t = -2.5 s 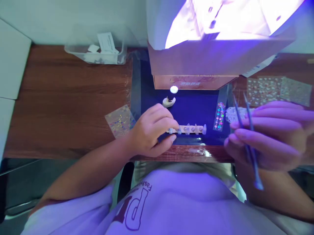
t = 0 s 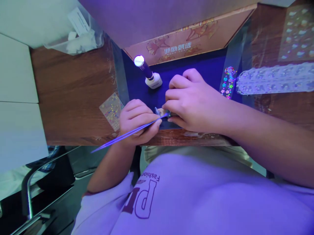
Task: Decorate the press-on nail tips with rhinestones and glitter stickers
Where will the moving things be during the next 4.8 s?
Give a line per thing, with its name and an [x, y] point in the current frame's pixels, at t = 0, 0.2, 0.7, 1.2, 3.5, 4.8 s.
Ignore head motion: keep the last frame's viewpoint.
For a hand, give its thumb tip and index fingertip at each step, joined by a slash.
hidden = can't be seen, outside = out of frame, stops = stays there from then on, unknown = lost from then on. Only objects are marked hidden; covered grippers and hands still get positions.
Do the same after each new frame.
blue metal tweezers: [132, 133] [133, 134] [136, 135] [123, 135] [274, 115] hidden
clear glitter sticker sheet: [112, 111] [112, 111] [112, 111] [112, 111] [127, 132] hidden
left hand: [161, 120]/[160, 121] [160, 121]/[158, 123] [158, 123]/[157, 126] [149, 124]/[149, 127] [133, 147]/[117, 128] [166, 207]/[133, 185]
right hand: [168, 114]/[171, 112] [168, 116]/[172, 113] [167, 118]/[170, 113] [168, 121]/[169, 112] [277, 146]/[269, 91] unknown

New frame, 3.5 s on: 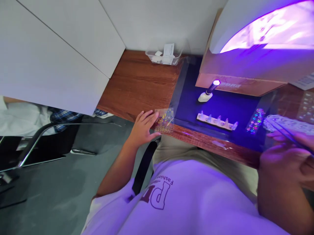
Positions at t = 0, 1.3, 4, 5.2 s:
blue metal tweezers: [293, 140] outside [303, 126] [301, 131]
clear glitter sticker sheet: [164, 121] [277, 154] [250, 102] [245, 103]
left hand: [161, 135]/[159, 115] [207, 167]/[211, 130] [243, 111]/[254, 103] [243, 109]/[254, 101]
right hand: [294, 157]/[291, 126] outside outside/[275, 125] outside/[281, 133]

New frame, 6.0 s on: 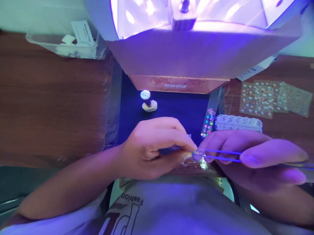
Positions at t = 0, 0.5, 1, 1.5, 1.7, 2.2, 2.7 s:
blue metal tweezers: [260, 160] [264, 157] [267, 160] [264, 160] [261, 157] [261, 154] [260, 163]
clear glitter sticker sheet: [191, 160] [193, 160] [194, 160] [192, 159] [191, 159] [190, 158] [184, 156]
left hand: [191, 154]/[198, 156] [189, 154]/[197, 155] [190, 155]/[196, 157] [189, 155]/[195, 156] [189, 153]/[195, 155] [188, 151]/[195, 153] [188, 150]/[194, 147]
right hand: [307, 190]/[249, 171] [308, 183]/[250, 171] [297, 178]/[246, 166] [297, 187]/[238, 166] [286, 178]/[234, 162] [282, 171]/[242, 157] [286, 182]/[237, 172]

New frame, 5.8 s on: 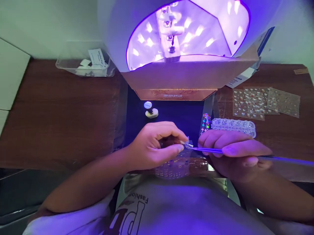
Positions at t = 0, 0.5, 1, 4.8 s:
blue metal tweezers: [253, 155] [282, 167] [207, 167] hidden
clear glitter sticker sheet: [174, 162] [118, 162] [109, 139] [109, 139]
left hand: [184, 148]/[187, 145] [124, 140]/[121, 128] [120, 130]/[121, 114] [153, 144]/[152, 133]
right hand: [252, 165]/[226, 157] [248, 163]/[244, 162] [184, 160]/[186, 156] unknown

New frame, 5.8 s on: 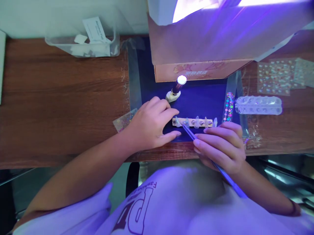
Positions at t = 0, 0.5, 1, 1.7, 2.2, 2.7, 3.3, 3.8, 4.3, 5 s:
blue metal tweezers: [216, 163] [215, 160] [130, 127] [148, 132] [150, 133] [146, 131] [144, 134] [132, 126] [121, 106] [121, 113]
left hand: [178, 131]/[177, 114] [231, 211]/[205, 193] [182, 140]/[175, 138] [174, 126]/[175, 126] [179, 127]/[179, 127] [176, 126]/[176, 126] [169, 127]/[170, 128] [162, 120]/[161, 121] [125, 112]/[120, 127] [125, 119]/[121, 127]
right hand: [195, 145]/[192, 145] [203, 148]/[196, 144] [203, 146]/[202, 132] [176, 126]/[180, 120] [177, 122]/[184, 123] [173, 127]/[179, 123] [175, 128]/[179, 122] [174, 137]/[181, 117] [282, 125]/[293, 121] [257, 131]/[263, 130]

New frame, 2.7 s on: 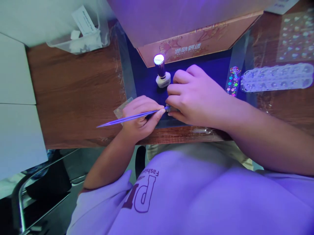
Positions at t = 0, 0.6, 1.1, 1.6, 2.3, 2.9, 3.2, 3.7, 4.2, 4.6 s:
blue metal tweezers: [133, 117] [132, 120] [120, 113] [112, 97] [118, 104] stops
left hand: [165, 111]/[165, 112] [159, 113]/[160, 113] [150, 107]/[150, 108] [119, 102]/[117, 116] [122, 108]/[122, 116] [118, 113]/[113, 131] [142, 121]/[138, 130] [165, 118]/[163, 93] [165, 115]/[164, 96] [165, 113]/[164, 96]
right hand: [163, 113]/[172, 108] [166, 114]/[172, 107] [165, 122]/[171, 102] [291, 100]/[307, 94] [260, 111]/[267, 109] [266, 111]/[273, 109] [261, 136]/[281, 148] [270, 136]/[286, 147] [242, 120]/[245, 119] [294, 111]/[306, 102]

